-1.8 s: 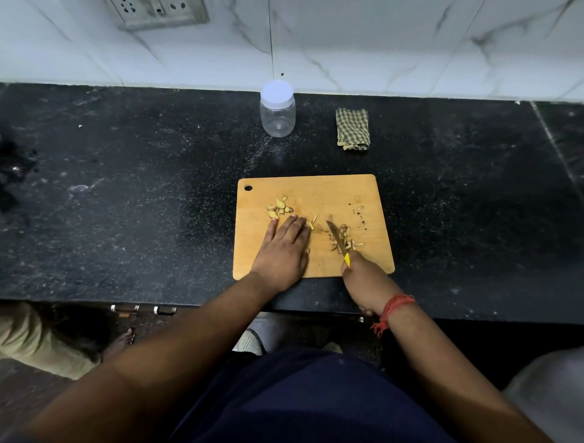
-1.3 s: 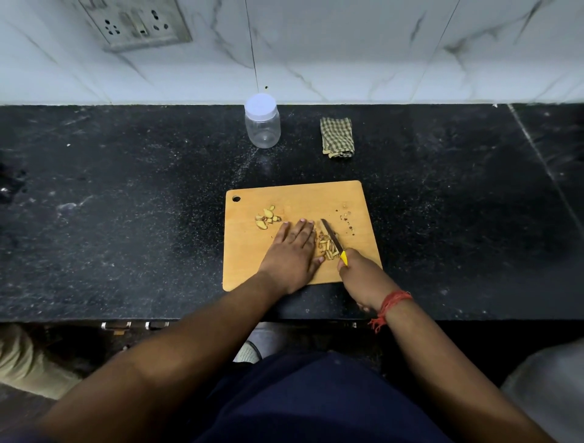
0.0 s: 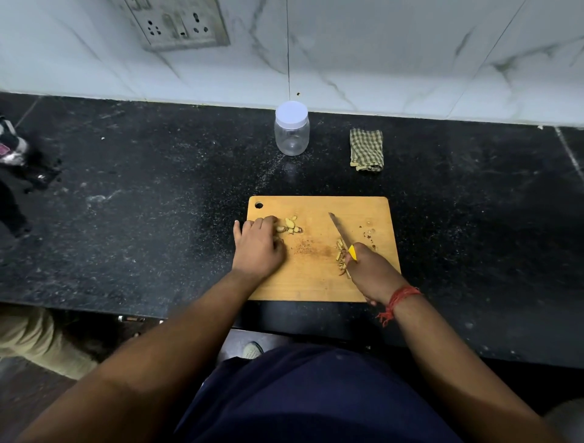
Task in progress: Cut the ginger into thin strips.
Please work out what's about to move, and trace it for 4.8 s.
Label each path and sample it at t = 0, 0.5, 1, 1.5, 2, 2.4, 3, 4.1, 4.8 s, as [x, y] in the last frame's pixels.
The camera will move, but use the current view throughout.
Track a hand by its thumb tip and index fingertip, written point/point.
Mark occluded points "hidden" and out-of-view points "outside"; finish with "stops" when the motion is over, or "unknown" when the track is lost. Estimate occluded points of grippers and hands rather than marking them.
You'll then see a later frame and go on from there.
yellow-handled knife: [347, 241] [346, 243] [347, 248] [345, 251] [339, 258] [331, 261] [335, 275] [327, 266] [331, 267]
left hand: [276, 240]/[274, 221] [317, 244]/[319, 237] [312, 240]/[311, 233] [312, 255]/[311, 241] [318, 260]/[306, 244] [313, 274]/[314, 251] stops
right hand: [346, 253]/[346, 256] [346, 256]/[344, 259] [350, 264]/[347, 262] [345, 265]/[345, 253] [342, 273]/[340, 275] [340, 280]/[336, 276] [350, 308]/[346, 294] [336, 295]/[335, 272] [337, 287]/[335, 281]

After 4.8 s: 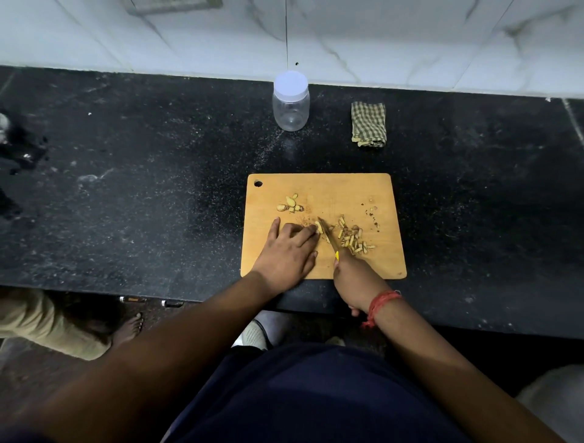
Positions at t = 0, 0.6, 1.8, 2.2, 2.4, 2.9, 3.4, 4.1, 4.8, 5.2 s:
yellow-handled knife: [333, 245] [328, 245] [329, 242] [327, 243] [328, 244] [340, 264] [365, 248] [354, 235] [347, 232] [348, 236]
large oval ginger slice: [318, 227] [319, 228] [317, 228] [318, 229] [319, 230] [322, 233] [338, 237] hidden hidden hidden
small oval ginger slice: [282, 207] [282, 207] [282, 207] [282, 207] [282, 207] [282, 207] [282, 207] hidden hidden [308, 232]
left hand: [315, 253]/[314, 234] [314, 254]/[314, 236] [313, 254]/[314, 234] [312, 254]/[314, 234] [313, 255]/[314, 234] [313, 254]/[314, 233] [322, 259]/[329, 236] [278, 212]/[277, 203] [312, 221]/[311, 216] [313, 238]/[306, 225]
right hand: [339, 265]/[337, 259] [337, 273]/[335, 249] [336, 262]/[333, 257] [336, 265]/[333, 255] [339, 269]/[334, 261] [350, 286]/[342, 288] [364, 264]/[361, 268] [353, 251]/[349, 252] [345, 248]/[344, 253] [346, 253]/[344, 255]

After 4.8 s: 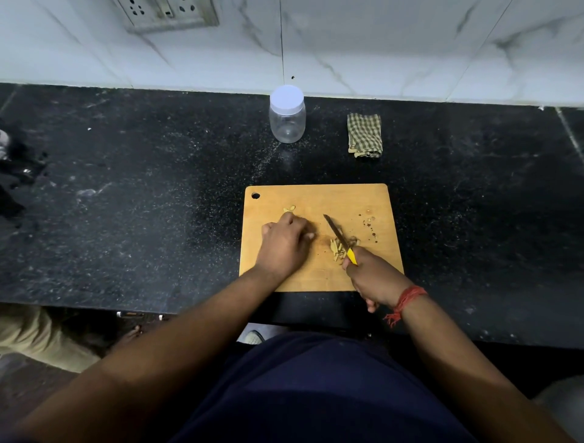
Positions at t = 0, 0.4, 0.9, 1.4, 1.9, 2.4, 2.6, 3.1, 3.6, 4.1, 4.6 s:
yellow-handled knife: [345, 244] [346, 248] [336, 259] [325, 261] [320, 264] [329, 267] [321, 263] [319, 261] [324, 274] [323, 264] [319, 262]
left hand: [310, 233]/[309, 228] [311, 250]/[304, 236] [312, 259]/[300, 241] [309, 272]/[309, 247] [304, 269]/[307, 248] [302, 271]/[308, 247] [302, 272]/[308, 246] [302, 272]/[308, 247] [303, 270]/[307, 246] [300, 273]/[307, 250] [300, 273]/[307, 251]
right hand: [343, 260]/[342, 265] [344, 265]/[342, 267] [338, 276]/[337, 281] [328, 280]/[326, 282] [325, 290]/[319, 282] [331, 289]/[328, 289] [324, 282]/[319, 284] [322, 282]/[319, 279] [332, 302]/[326, 304] [326, 284]/[323, 285] [323, 284]/[319, 283]

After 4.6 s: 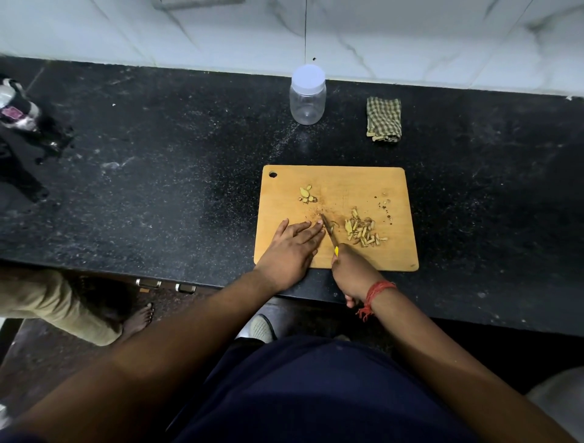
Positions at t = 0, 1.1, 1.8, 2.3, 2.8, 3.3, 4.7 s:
yellow-handled knife: [333, 239] [366, 243] [383, 231] [381, 221] [375, 213] [368, 216] [342, 235]
small oval ginger slice: [323, 225] [330, 227] [354, 228] hidden hidden hidden hidden
long ginger slice: [305, 193] [305, 193] [305, 193] [305, 193] [303, 190] [327, 222] [330, 221]
left hand: [313, 251]/[322, 230] [311, 253]/[320, 226] [347, 249]/[347, 227] [298, 198]/[301, 185] [300, 190]/[297, 192] [327, 224]/[326, 210] [327, 245]/[326, 225]
right hand: [337, 261]/[333, 260] [363, 264]/[361, 268] [377, 250]/[375, 252] [374, 240]/[369, 241] [368, 230]/[365, 233] [362, 234]/[360, 236] [341, 251]/[341, 251]

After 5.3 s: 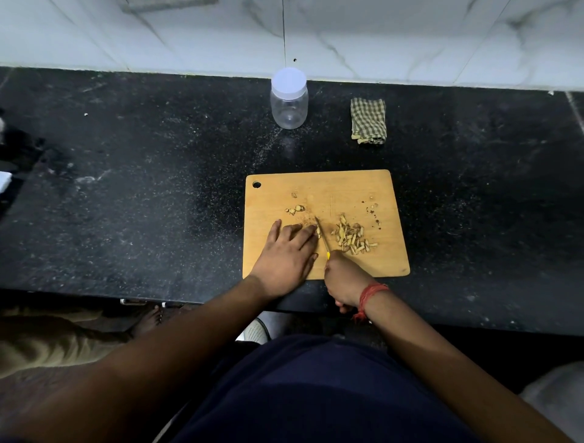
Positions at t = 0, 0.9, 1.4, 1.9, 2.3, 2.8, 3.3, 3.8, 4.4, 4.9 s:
yellow-handled knife: [326, 244] [330, 250] [327, 247] [329, 253] [342, 256] [329, 248] [327, 254] [332, 252] [325, 248] [332, 265]
right hand: [333, 271]/[327, 270] [330, 270]/[327, 273] [328, 269]/[324, 269] [331, 277]/[328, 281] [341, 277]/[339, 279] [330, 268]/[326, 267] [331, 281]/[327, 285] [332, 272]/[331, 274] [328, 273]/[324, 277] [335, 291]/[332, 295]

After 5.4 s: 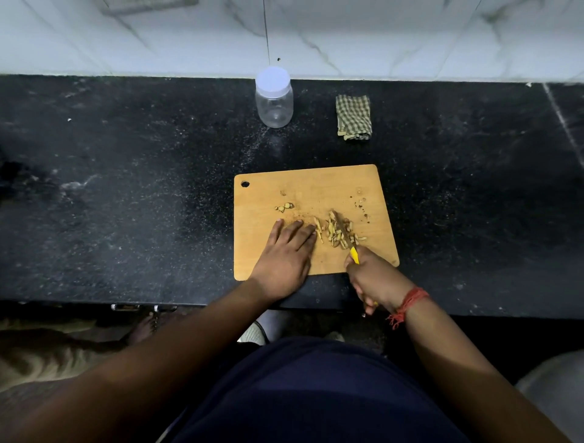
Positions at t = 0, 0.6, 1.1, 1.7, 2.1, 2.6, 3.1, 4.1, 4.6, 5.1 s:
yellow-handled knife: [349, 242] [341, 235] [341, 228] [335, 231] [328, 236] [322, 240] [319, 240] [327, 248] [317, 243] [318, 251]
small round ginger piece: [288, 206] [297, 215] [304, 222] stops
left hand: [308, 257]/[313, 233] [286, 210]/[288, 200] [306, 223]/[294, 215] [303, 229]/[296, 214] [303, 227]/[300, 215] [303, 241]/[302, 223] [306, 247]/[304, 227] [299, 247]/[303, 227] stops
right hand: [347, 263]/[344, 267] [339, 254]/[338, 260] [338, 247]/[336, 248] [332, 250]/[332, 253] [327, 254]/[328, 259] [323, 259]/[322, 263] [318, 259]/[318, 260] [324, 268]/[323, 267] [315, 264]/[316, 267] [317, 274]/[317, 279]

